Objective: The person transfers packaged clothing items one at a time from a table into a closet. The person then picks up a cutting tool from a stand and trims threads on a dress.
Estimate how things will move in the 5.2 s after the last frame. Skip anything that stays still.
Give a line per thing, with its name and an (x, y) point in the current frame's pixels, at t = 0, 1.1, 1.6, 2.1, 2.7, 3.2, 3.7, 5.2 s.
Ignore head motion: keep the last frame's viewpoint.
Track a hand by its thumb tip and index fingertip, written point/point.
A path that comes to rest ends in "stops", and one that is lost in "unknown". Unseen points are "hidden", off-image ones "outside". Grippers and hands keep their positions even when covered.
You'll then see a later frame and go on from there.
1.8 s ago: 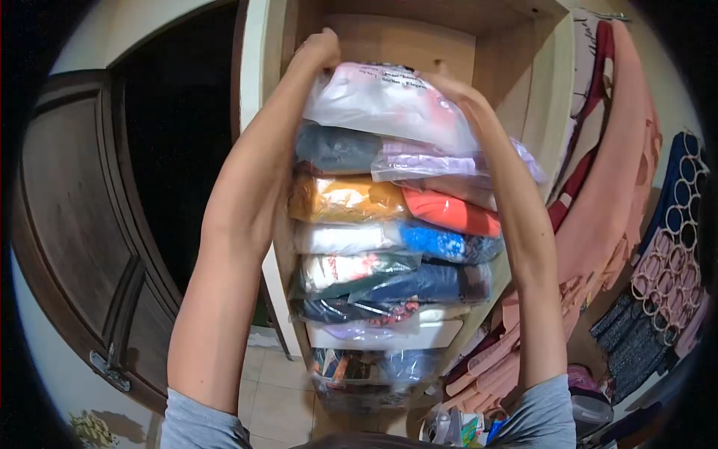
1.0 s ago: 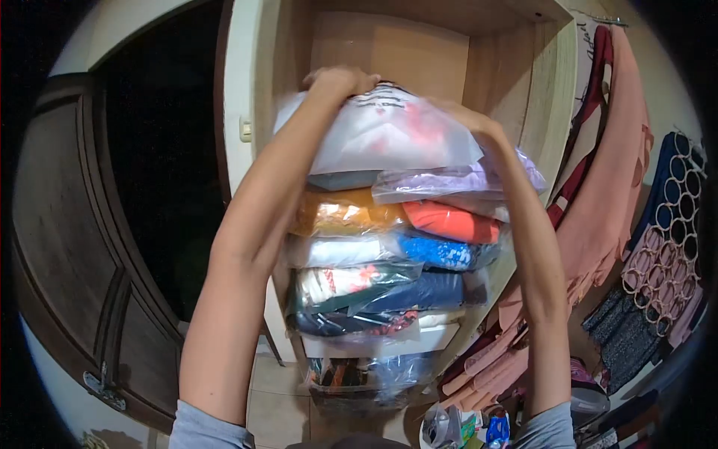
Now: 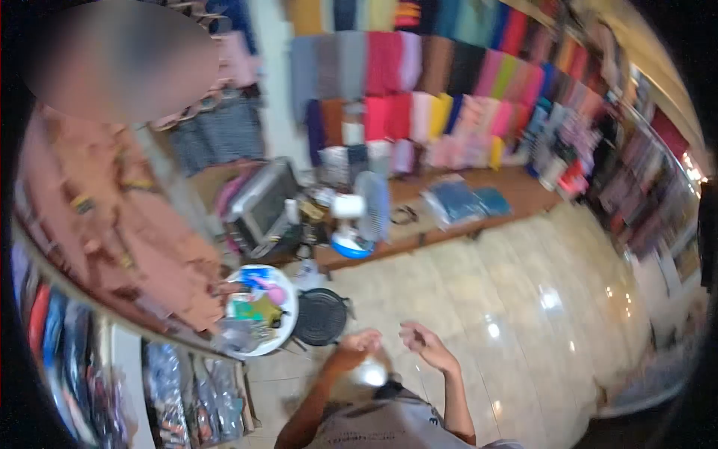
bagged dark teal garment: (452, 202) (452, 202) (452, 202) (453, 201) (466, 178) (462, 193) (454, 250) hidden
left hand: (379, 345)/(380, 336) (484, 190)/(484, 191) (465, 194)/(463, 193) (451, 199)/(439, 202) (466, 184)/(459, 184) (476, 203)/(469, 208) (487, 259)/(472, 280) unknown
right hand: (407, 341)/(404, 326) (504, 201)/(500, 196) (480, 187)/(477, 190) (465, 203)/(467, 203) (480, 177)/(476, 175) (469, 176)/(452, 175) (449, 220)/(426, 221) unknown

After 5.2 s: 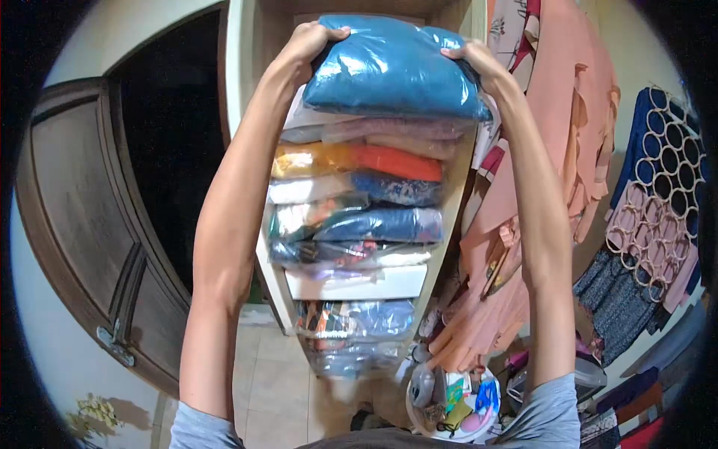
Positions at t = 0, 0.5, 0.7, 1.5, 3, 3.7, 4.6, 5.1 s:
left hand: (350, 31)/(349, 36) (378, 58)/(370, 63) (378, 67)/(376, 75) (378, 282)/(399, 271) unknown
right hand: (440, 51)/(441, 55) (402, 70)/(411, 79) (397, 72)/(405, 78) (396, 305)/(405, 297) unknown

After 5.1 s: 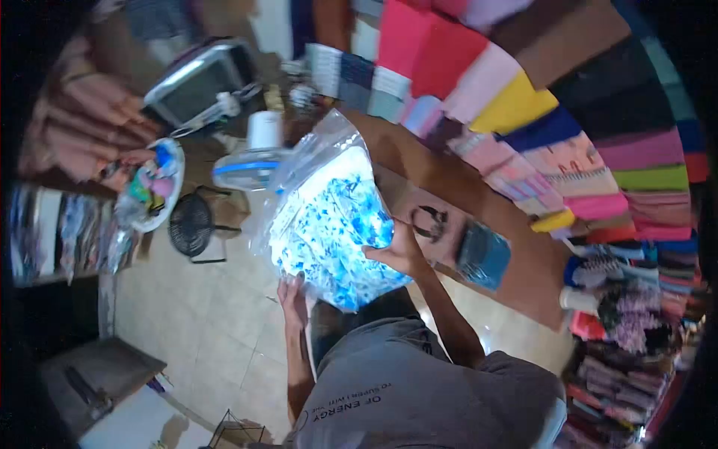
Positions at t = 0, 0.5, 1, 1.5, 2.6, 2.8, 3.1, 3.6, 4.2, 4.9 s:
bagged blue floral garment: (329, 224) (288, 296) (333, 301) (315, 299) (65, 284) (70, 279) (97, 272) hidden hidden hidden
left hand: (292, 283)/(292, 269) (300, 340)/(279, 328) (311, 339)/(284, 342) (322, 357)/(294, 362) (73, 339)/(70, 345) (79, 333)/(75, 341) (90, 316)/(73, 321) (256, 223)/(256, 217) (372, 278)/(375, 276) (490, 218)/(489, 221)
right hand: (364, 254)/(371, 225) (308, 261)/(287, 222) (357, 247)/(318, 218) (347, 249)/(316, 236) (54, 252)/(47, 251) (60, 233)/(51, 236) (128, 194)/(109, 192) (294, 225)/(289, 218) (391, 294)/(391, 287) (489, 249)/(487, 244)

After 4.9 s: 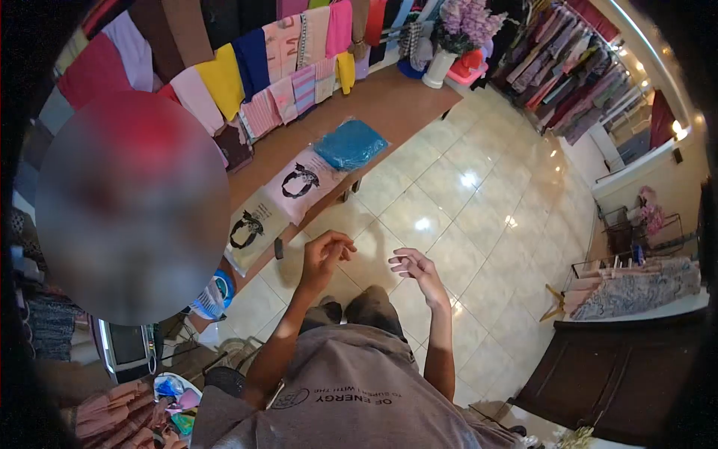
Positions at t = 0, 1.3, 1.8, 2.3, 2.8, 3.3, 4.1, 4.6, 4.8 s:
bagged bright teal garment: (350, 145) (350, 145) (346, 148) (344, 142) (365, 201) (391, 374) hidden hidden hidden
left hand: (344, 241)/(351, 241) (368, 157)/(369, 159) (361, 155)/(361, 162) (366, 157)/(368, 158) (399, 218)/(387, 235) (429, 369)/(412, 404) unknown
right hand: (406, 259)/(398, 254) (359, 122)/(356, 122) (345, 138)/(330, 135) (341, 124)/(338, 126) (346, 170)/(344, 168) (333, 363)/(333, 360) outside unknown

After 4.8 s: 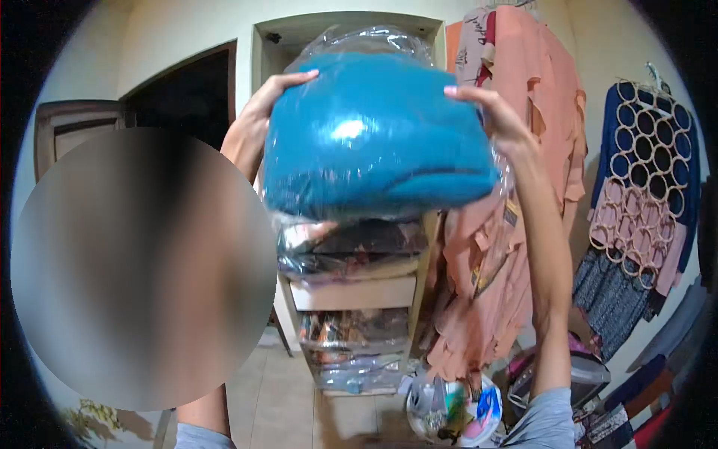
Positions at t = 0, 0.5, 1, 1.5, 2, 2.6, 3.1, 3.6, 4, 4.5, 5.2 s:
bagged bright teal garment: (376, 135) (378, 78) (389, 87) (389, 97) stops
left hand: (314, 77)/(318, 79) (343, 68)/(345, 61) (363, 66)/(363, 64) (363, 88)/(363, 87) (380, 150)/(385, 131) outside unknown
right hand: (450, 92)/(439, 94) (415, 60)/(405, 43) (373, 56)/(383, 53) (377, 74)/(382, 84) (465, 300)/(460, 288) unknown

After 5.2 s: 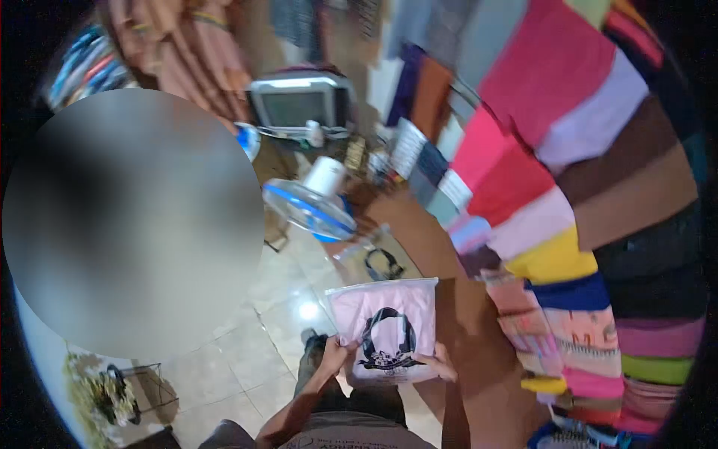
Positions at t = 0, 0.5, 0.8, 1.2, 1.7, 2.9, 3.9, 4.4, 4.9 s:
pink package with black logo: (386, 331) (156, 279) (98, 239) (62, 172) hidden hidden hidden hidden hidden
left hand: (359, 341)/(356, 343) (145, 313)/(134, 285) (89, 261)/(89, 251) (53, 191)/(52, 186) unknown
right hand: (415, 358)/(416, 347) (179, 277)/(186, 242) (111, 230)/(120, 196) (73, 166)/(81, 134) unknown

